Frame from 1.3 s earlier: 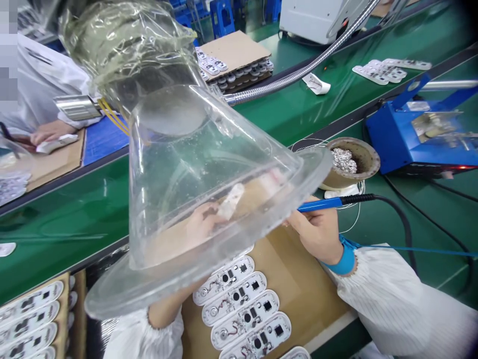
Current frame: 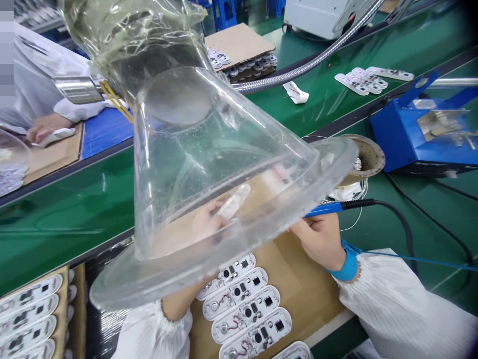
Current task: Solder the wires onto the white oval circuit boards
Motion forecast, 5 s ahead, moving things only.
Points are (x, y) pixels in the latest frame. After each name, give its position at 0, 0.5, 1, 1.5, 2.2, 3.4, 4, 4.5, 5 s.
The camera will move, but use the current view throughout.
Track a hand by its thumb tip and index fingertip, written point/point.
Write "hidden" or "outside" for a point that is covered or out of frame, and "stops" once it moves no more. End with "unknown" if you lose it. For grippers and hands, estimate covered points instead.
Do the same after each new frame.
blue soldering iron: (320, 209) (311, 210) (303, 211) (302, 211) (304, 210) (311, 210) (318, 209) (316, 210) (314, 210)

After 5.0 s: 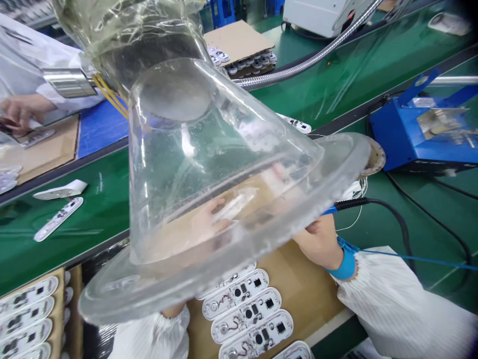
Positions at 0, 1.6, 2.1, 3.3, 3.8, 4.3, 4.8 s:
blue soldering iron: (315, 209) (328, 208) (330, 207) (313, 208) (331, 205) (335, 204) (341, 216)
white plastic housing: (236, 204) outside stops
white plastic housing: (186, 143) (186, 143) (186, 143) (73, 186) (196, 246) (211, 229) (234, 223)
right hand: (277, 217)/(275, 219) (300, 204)/(295, 203) (299, 204)/(298, 213) (298, 204)/(296, 203) (307, 198)/(300, 198) (307, 199)/(301, 199) (316, 213)/(307, 214)

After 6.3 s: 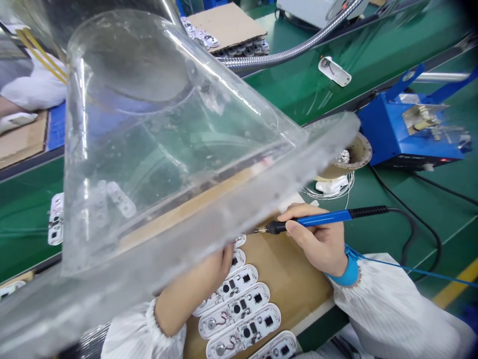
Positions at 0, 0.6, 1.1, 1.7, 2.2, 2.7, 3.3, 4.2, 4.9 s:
blue soldering iron: (315, 220) (313, 220) (319, 218) (325, 221) (323, 224) (322, 226) (330, 227) (287, 241) (259, 239)
right hand: (285, 221)/(280, 224) (284, 221)/(278, 223) (290, 217)/(286, 219) (296, 218)/(292, 222) (294, 223)/(289, 227) (294, 225)/(288, 228) (301, 223)/(297, 223) (260, 234)/(251, 221) (238, 234)/(224, 224)

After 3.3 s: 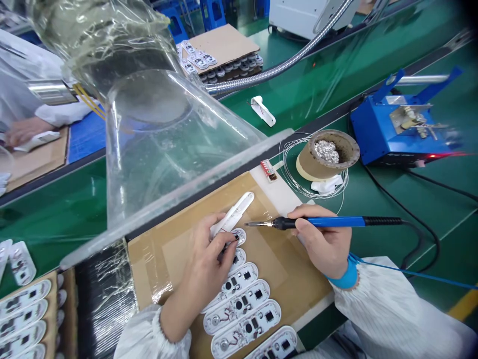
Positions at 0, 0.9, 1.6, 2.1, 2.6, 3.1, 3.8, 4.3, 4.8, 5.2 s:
blue soldering iron: (320, 222) (279, 235) (255, 235) (255, 235) (257, 235) (258, 231) (260, 235) (263, 238) (262, 242) (258, 232)
white plastic housing: (234, 213) (233, 213) (229, 212) (231, 212) (232, 211) (233, 210) (222, 226) (224, 227) (232, 225) (236, 216)
white plastic housing: (263, 111) (263, 111) (263, 111) (263, 111) (263, 111) (263, 111) (167, 159) (137, 207) (117, 301) (117, 301)
left hand: (229, 240)/(235, 241) (223, 233)/(227, 240) (222, 232)/(224, 238) (222, 232)/(225, 236) (223, 231)/(225, 236) (224, 231)/(226, 236) (174, 177)/(176, 182) (145, 223)/(151, 227) (221, 244)/(225, 236) (224, 232)/(230, 237)
right hand: (294, 220)/(290, 220) (256, 230)/(246, 218) (237, 231)/(224, 223) (236, 231)/(223, 219) (236, 231)/(225, 219) (237, 227)/(227, 217) (240, 230)/(230, 220) (241, 234)/(233, 223) (241, 234)/(230, 224) (239, 230)/(229, 220)

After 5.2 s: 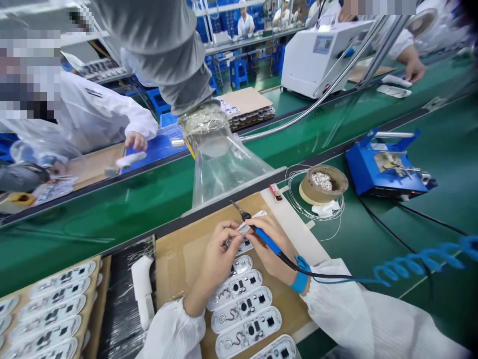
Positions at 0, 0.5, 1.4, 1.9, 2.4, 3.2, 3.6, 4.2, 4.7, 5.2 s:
blue soldering iron: (265, 237) (306, 239) (317, 247) (315, 248) (317, 248) (319, 247) (320, 252) (320, 253) (322, 251) (320, 248)
white plastic housing: (249, 223) (248, 224) (253, 223) (254, 224) (254, 224) (255, 222) stops
left hand: (238, 236)/(242, 242) (243, 242)/(248, 246) (245, 242)/(250, 247) (245, 244)/(250, 248) (245, 244)/(251, 248) (244, 244)/(250, 247) (247, 246)/(252, 250) stops
right hand: (251, 234)/(244, 225) (286, 236)/(282, 220) (296, 244)/(292, 242) (293, 247)/(289, 242) (295, 248)/(292, 241) (297, 246)/(294, 241) (298, 250)/(295, 244) (298, 252)/(294, 246) (302, 247)/(297, 245) (299, 245)/(295, 242)

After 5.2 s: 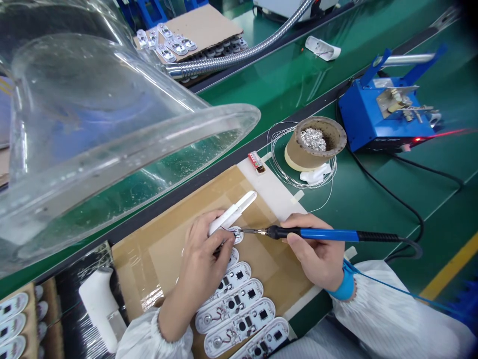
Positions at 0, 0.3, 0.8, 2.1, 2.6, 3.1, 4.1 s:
blue soldering iron: (314, 233) (311, 233) (311, 234) (328, 233) stops
white plastic housing: (234, 211) (235, 211) (235, 211) (124, 248) hidden hidden hidden
white oval circuit board: (229, 238) (229, 238) (229, 238) (131, 205) (74, 196) stops
white plastic housing: (102, 307) (102, 307) (102, 307) (102, 307) (102, 307) (135, 268) (179, 223)
left hand: (228, 236)/(234, 240) (229, 233)/(233, 240) (228, 234)/(232, 241) (136, 208)/(141, 198) (92, 330)/(102, 330) (130, 281)/(145, 265) (164, 237)/(171, 241)
right hand: (286, 232)/(282, 230) (284, 233)/(280, 230) (283, 234)/(278, 231) (297, 229)/(293, 226) unknown

